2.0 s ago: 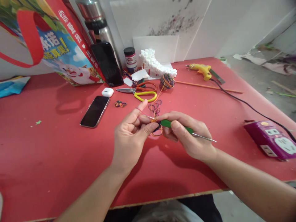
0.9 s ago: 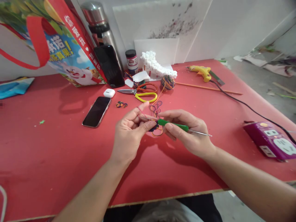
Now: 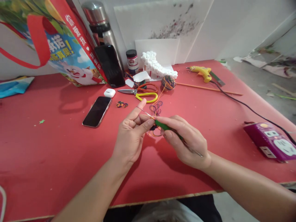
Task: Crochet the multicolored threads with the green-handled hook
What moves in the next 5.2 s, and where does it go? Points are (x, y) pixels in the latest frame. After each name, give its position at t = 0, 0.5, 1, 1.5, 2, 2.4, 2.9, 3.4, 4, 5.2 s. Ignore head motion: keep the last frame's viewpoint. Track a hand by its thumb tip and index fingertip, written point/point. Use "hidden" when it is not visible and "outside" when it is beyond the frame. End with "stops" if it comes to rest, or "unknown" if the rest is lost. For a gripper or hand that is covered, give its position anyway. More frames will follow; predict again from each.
multicolored crochet piece with trailing thread: (153, 126) (151, 124) (151, 126) (148, 124) (147, 122) (145, 121) (150, 123) (150, 122) (150, 126) (147, 125)
left hand: (159, 117)/(144, 95) (155, 117)/(145, 98) (158, 118)/(144, 97) (155, 117)/(141, 96) (152, 116)/(140, 98) (150, 115)/(137, 96) (155, 118)/(142, 96) (153, 113)/(145, 97) (157, 119)/(142, 96) (153, 118)/(142, 94)

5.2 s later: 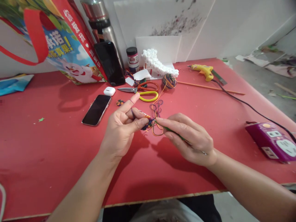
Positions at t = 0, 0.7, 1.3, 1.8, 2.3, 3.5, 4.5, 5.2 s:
green-handled crochet hook: (172, 131) (178, 132) (183, 133) (187, 132) (190, 131) (191, 126) (180, 124) (171, 133)
multicolored crochet piece with trailing thread: (148, 124) (146, 121) (144, 121) (143, 122) (142, 123) (141, 122) (150, 123) (149, 126)
left hand: (153, 117)/(142, 92) (151, 116)/(140, 91) (148, 115)/(139, 90) (149, 116)/(141, 92) (149, 118)/(143, 92) (152, 119)/(149, 95) (155, 115)/(144, 91) (157, 117)/(147, 92)
right hand: (167, 133)/(153, 120) (170, 132)/(156, 122) (172, 131)/(157, 125) (177, 130)/(161, 126) (179, 130)/(163, 126) (184, 131)/(173, 121) (172, 125)/(161, 118) (163, 134)/(152, 123)

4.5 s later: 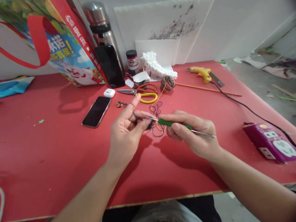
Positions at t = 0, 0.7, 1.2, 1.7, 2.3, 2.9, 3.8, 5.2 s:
green-handled crochet hook: (178, 125) (169, 134) (171, 136) (181, 130) (184, 130) (192, 132) (194, 130) (183, 131)
multicolored crochet piece with trailing thread: (149, 125) (149, 127) (148, 129) (145, 130) (139, 129) (138, 130) (139, 127) (152, 133)
left hand: (154, 116)/(143, 94) (156, 119)/(146, 94) (158, 123)/(152, 97) (153, 125)/(151, 97) (148, 129)/(156, 102) (144, 136)/(160, 112) (148, 130)/(160, 111) (165, 128)/(165, 105)
right hand: (171, 126)/(160, 120) (162, 135)/(151, 124) (165, 137)/(152, 125) (170, 130)/(157, 126) (172, 131)/(162, 125) (177, 133)/(166, 134) (179, 131)/(170, 132) (165, 132)/(162, 127)

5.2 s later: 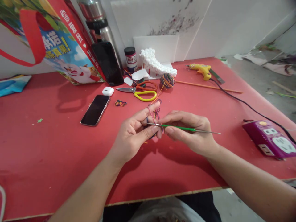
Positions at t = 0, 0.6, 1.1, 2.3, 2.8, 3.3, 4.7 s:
green-handled crochet hook: (181, 128) (184, 125) (184, 124) (178, 132) (187, 130) (194, 129) (181, 121)
multicolored crochet piece with trailing thread: (151, 131) (151, 132) (150, 130) (143, 129) (139, 128) (136, 132) (146, 124)
left hand: (164, 126)/(163, 103) (161, 124)/(161, 102) (158, 120)/(159, 102) (153, 118)/(158, 103) (147, 119)/(158, 107) (146, 128)/(168, 119) (154, 118)/(151, 104)
right hand: (164, 129)/(160, 125) (167, 123)/(162, 122) (167, 122)/(162, 119) (164, 132)/(152, 124) (170, 129)/(158, 127) (176, 132)/(165, 129) (169, 117)/(162, 116)

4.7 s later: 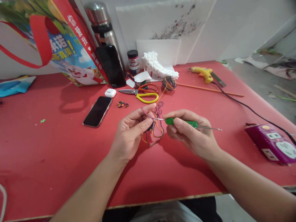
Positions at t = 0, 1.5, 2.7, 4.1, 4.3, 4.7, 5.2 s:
green-handled crochet hook: (184, 123) (186, 136) (184, 126) (176, 138) (177, 138) (179, 138) (188, 132)
multicolored crochet piece with trailing thread: (149, 126) (139, 130) (150, 131) (140, 131) (138, 130) (135, 131) (135, 134)
left hand: (157, 120)/(155, 106) (150, 122)/(150, 107) (154, 124)/(155, 110) (150, 125)/(151, 109) (148, 125)/(150, 110) (144, 124)/(148, 111) (146, 131)/(154, 116)
right hand: (173, 119)/(165, 118) (170, 133)/(157, 128) (172, 123)/(165, 120) (163, 135)/(153, 129) (165, 135)/(154, 130) (168, 134)/(153, 130) (172, 135)/(162, 134)

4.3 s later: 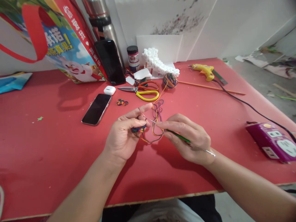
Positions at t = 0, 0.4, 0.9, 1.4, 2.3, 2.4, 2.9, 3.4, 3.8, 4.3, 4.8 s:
green-handled crochet hook: (179, 136) (181, 136) (190, 130) (187, 119) (172, 113) (172, 113) (173, 115) (174, 116) (173, 112) (175, 114) (177, 117)
multicolored crochet piece with trailing thread: (138, 128) (135, 129) (135, 132) (155, 128) (151, 126) (150, 125) (151, 126) (152, 124) stops
left hand: (149, 123)/(150, 107) (144, 122)/(149, 108) (146, 129)/(155, 114) (164, 124)/(159, 106) (159, 118)/(156, 107) (158, 117)/(157, 107) (158, 116)/(163, 109) (156, 117)/(161, 111) (156, 118)/(155, 107) (157, 118)/(157, 102) (159, 120)/(157, 105)
right hand: (166, 133)/(154, 128) (169, 132)/(154, 128) (174, 133)/(164, 132) (176, 115)/(165, 113) (165, 110)/(159, 112) (164, 111)/(159, 113) (163, 112)/(159, 116) (160, 114)/(155, 115) (161, 111)/(155, 111) (161, 111)/(156, 113) (161, 113)/(157, 113)

